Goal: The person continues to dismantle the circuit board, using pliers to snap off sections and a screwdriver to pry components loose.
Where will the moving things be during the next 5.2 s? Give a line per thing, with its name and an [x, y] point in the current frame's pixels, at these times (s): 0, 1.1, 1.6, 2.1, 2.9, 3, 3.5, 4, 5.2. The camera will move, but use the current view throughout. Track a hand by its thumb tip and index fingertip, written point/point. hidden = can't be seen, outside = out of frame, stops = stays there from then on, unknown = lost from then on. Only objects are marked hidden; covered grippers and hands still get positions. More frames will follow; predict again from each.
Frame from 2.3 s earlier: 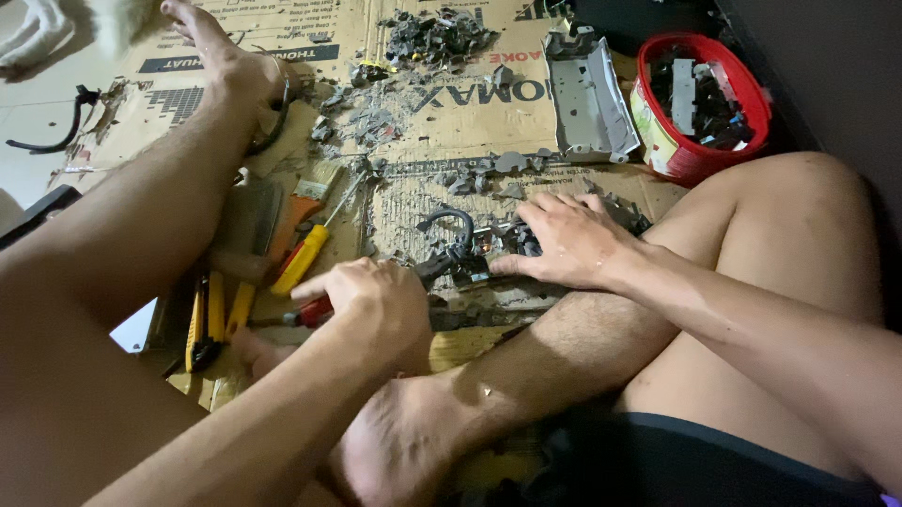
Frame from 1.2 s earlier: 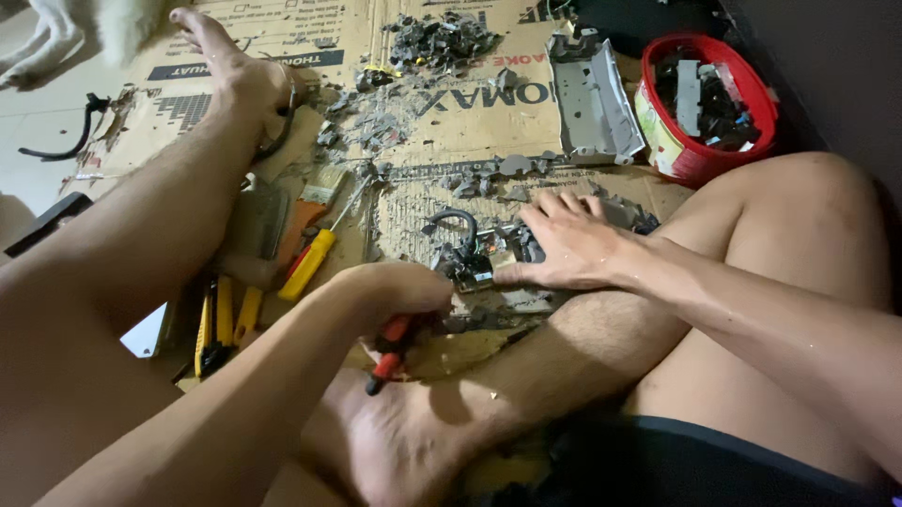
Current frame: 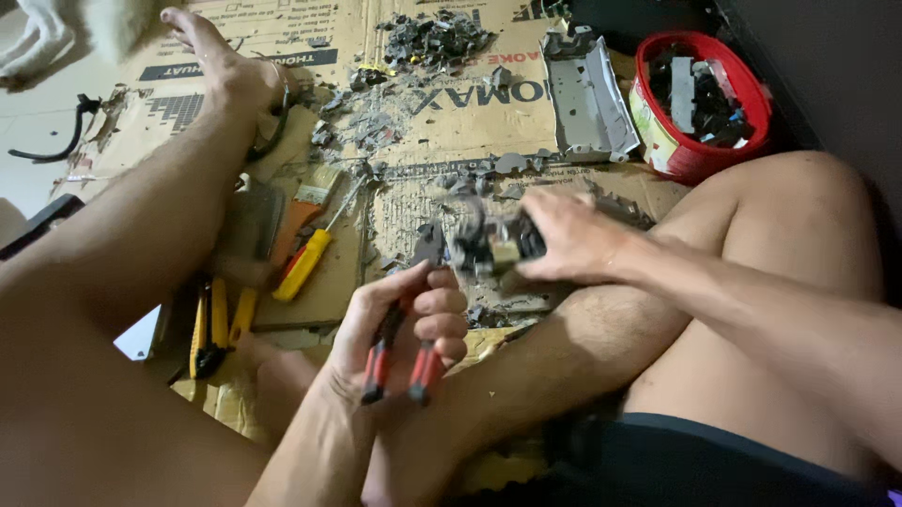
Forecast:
red and black pliers: [413, 310] [396, 296] [401, 293] [383, 288] [461, 275] [453, 260] [444, 292] [406, 280] [375, 286]
gray potted circuit board with cable: [536, 237] [535, 231] [536, 230] [538, 236] [541, 209] [541, 208] [548, 226] [548, 226] [558, 247]
left hand: [424, 265]/[438, 277] [425, 302]/[417, 327] [440, 297]/[424, 329] [397, 297]/[380, 295] [479, 226]/[493, 236] [477, 225]/[483, 242] [476, 304]/[452, 329] [434, 287]/[427, 312] [388, 299]/[381, 279]
right hand: [512, 273]/[523, 226] [493, 263]/[522, 203] [491, 262]/[523, 203] [491, 273]/[521, 210] [508, 237]/[537, 181] [493, 244]/[535, 190] [518, 237]/[506, 225] [720, 78]/[686, 82] [499, 285]/[478, 234]

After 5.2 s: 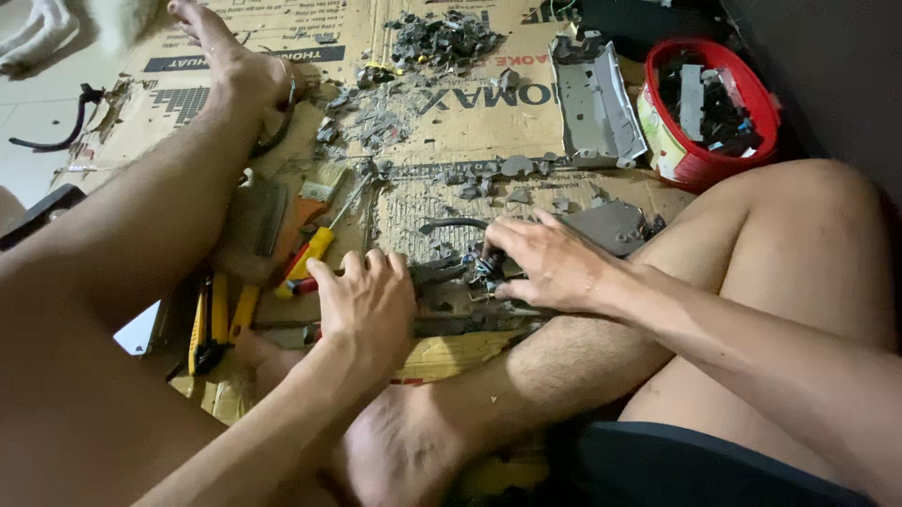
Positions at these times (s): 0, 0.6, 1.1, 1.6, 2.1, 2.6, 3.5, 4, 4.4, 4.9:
red and black pliers: [378, 286] [382, 282] [371, 282] [381, 277] [369, 290] [366, 272] [391, 266] [398, 274] [406, 298] [426, 314]
left hand: [391, 299]/[384, 279] [395, 292]/[393, 276] [383, 296]/[377, 278] [396, 283]/[378, 278] [379, 284]/[375, 280] [378, 271]/[375, 268] [400, 293]/[388, 260] [414, 299]/[397, 274] [428, 284]/[414, 294] [467, 310]/[448, 324]
right hand: [502, 287]/[482, 235] [499, 287]/[485, 239] [500, 282]/[484, 234] [494, 282]/[482, 233] [456, 265]/[474, 238] [456, 264]/[472, 238] [500, 275]/[483, 221] [495, 277]/[479, 221] [484, 279]/[479, 221] [488, 275]/[481, 211]

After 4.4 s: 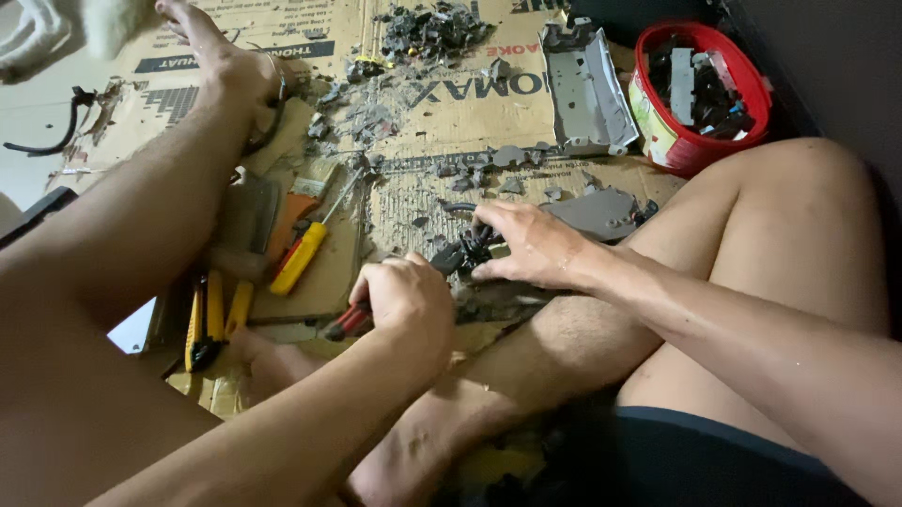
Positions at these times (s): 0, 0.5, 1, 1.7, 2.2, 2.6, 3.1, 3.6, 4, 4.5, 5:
red and black pliers: [399, 292] [421, 307] [390, 273] [386, 284] [386, 285] [392, 278] [395, 296] [418, 307] [424, 305] [432, 281] [356, 258]
left hand: [420, 277]/[407, 287] [460, 302]/[443, 317] [398, 275]/[394, 285] [412, 322]/[406, 275] [407, 307]/[390, 293] [416, 299]/[386, 281] [417, 288]/[406, 299] [444, 304]/[437, 309] [461, 291]/[453, 310] [454, 292]/[444, 305] [384, 283]/[363, 267]
right hand: [477, 271]/[471, 214] [480, 266]/[472, 203] [478, 273]/[483, 228] [474, 274]/[474, 223] [471, 271]/[471, 212] [478, 267]/[473, 212] [472, 273]/[468, 217] [473, 269]/[471, 212] [454, 249]/[465, 217] [492, 217]/[492, 207] [708, 68]/[703, 61]

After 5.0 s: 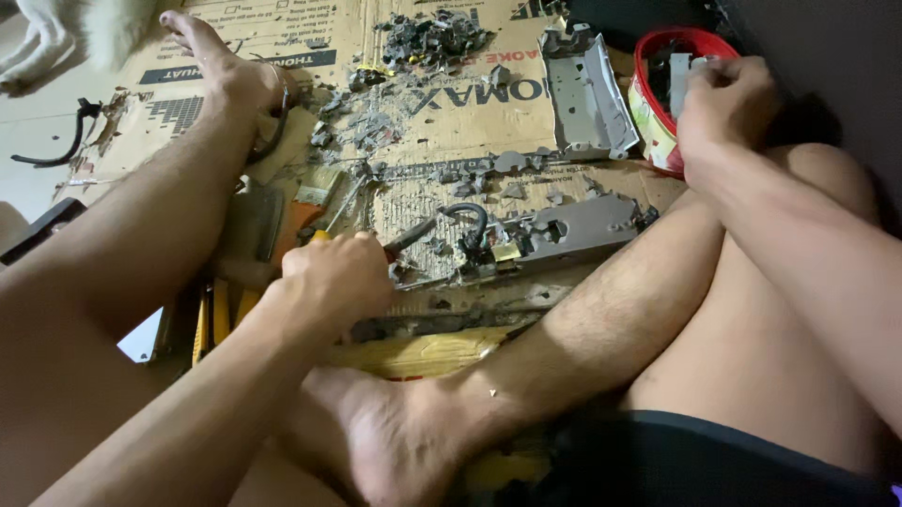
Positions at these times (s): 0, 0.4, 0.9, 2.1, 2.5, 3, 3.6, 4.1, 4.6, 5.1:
red and black pliers: [364, 265] [370, 283] [370, 289] [381, 273] [370, 278] [383, 268] [398, 288] [398, 290] [379, 263] [391, 291]
left hand: [392, 290]/[370, 274] [382, 295]/[375, 281] [383, 299]/[381, 289] [395, 265]/[387, 263] [383, 288]/[387, 275] [395, 269]/[389, 262] [415, 292]/[406, 303] [415, 300]/[406, 320] [384, 262]/[377, 262] [396, 281]/[390, 279]
right hand: [711, 73]/[706, 67] [517, 177]/[533, 165] [457, 281]/[466, 248] [475, 291]/[484, 234] [476, 286]/[486, 231] [483, 284]/[485, 230] [479, 281]/[485, 231] [479, 284]/[487, 228] [487, 275]/[487, 229] [480, 283]/[489, 230]

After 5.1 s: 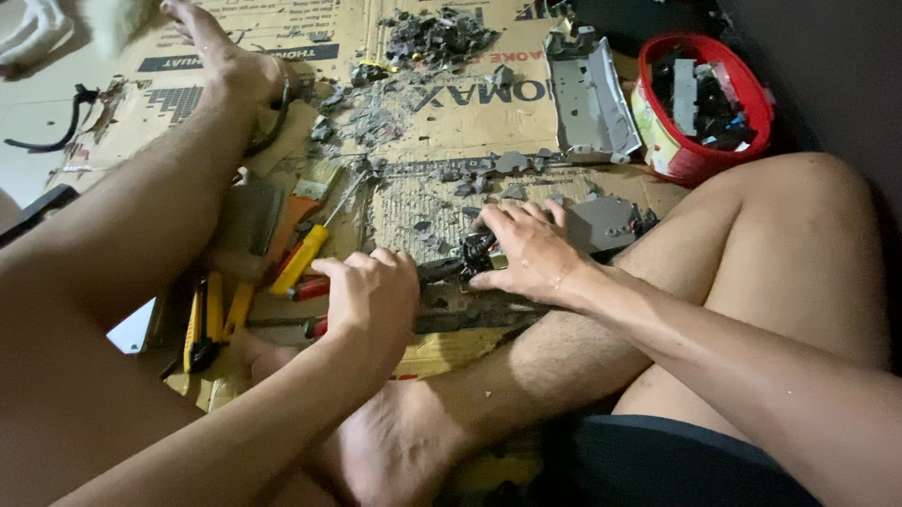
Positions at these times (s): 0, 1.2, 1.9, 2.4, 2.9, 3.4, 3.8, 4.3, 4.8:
red and black pliers: [383, 289] [401, 275] [392, 279] [388, 267] [381, 263] [405, 297] [405, 311] [402, 287] [344, 273]
left hand: [388, 279]/[383, 276] [413, 277]/[400, 279] [396, 283]/[398, 298] [417, 281]/[397, 264] [398, 263]/[393, 249] [434, 294]/[424, 311] [437, 310]/[432, 315] [445, 309]/[415, 334] [386, 278]/[358, 298]
right hand: [474, 283]/[484, 230] [476, 274]/[484, 228] [473, 279]/[479, 225] [476, 279]/[483, 230] [478, 278]/[484, 231] [474, 276]/[479, 226] [468, 279]/[475, 224] [473, 230]/[478, 227] [708, 77]/[674, 100]

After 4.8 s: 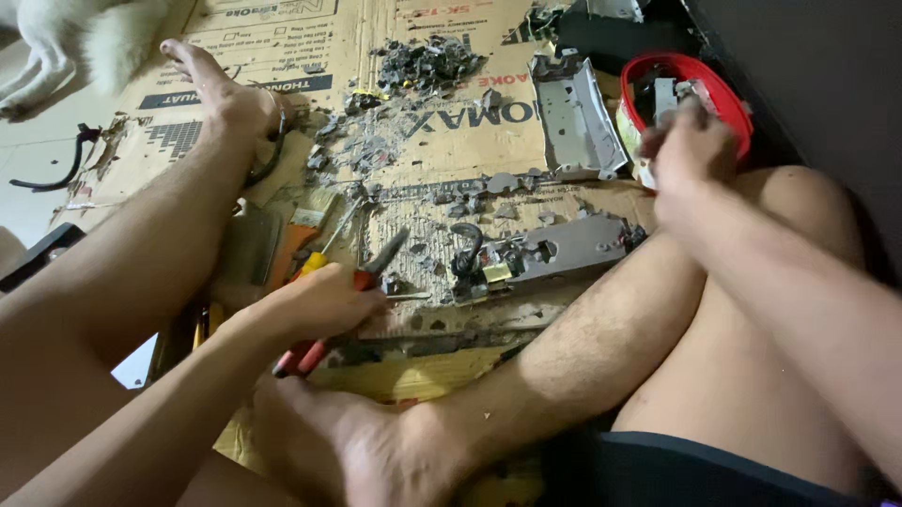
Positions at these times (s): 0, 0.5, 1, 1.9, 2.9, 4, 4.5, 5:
red and black pliers: [345, 299] [340, 278] [350, 267] [340, 282] stops
small amber-handled screwdriver: [395, 297] [395, 297] [390, 282] [380, 319] [429, 311] [440, 305] [455, 301] [447, 293]
left hand: [387, 302]/[360, 322] [363, 301]/[341, 260] [371, 313]/[372, 287] [416, 288]/[426, 293] [444, 309]/[455, 307] [432, 322]/[450, 323] [445, 337]/[449, 317] [442, 315]/[451, 316]
right hand: [689, 95]/[657, 118] [463, 303]/[446, 254] [495, 300]/[495, 259] [492, 300]/[499, 273] [485, 309]/[500, 270] [484, 314]/[500, 271] [493, 305]/[500, 268] [506, 298]/[498, 269]

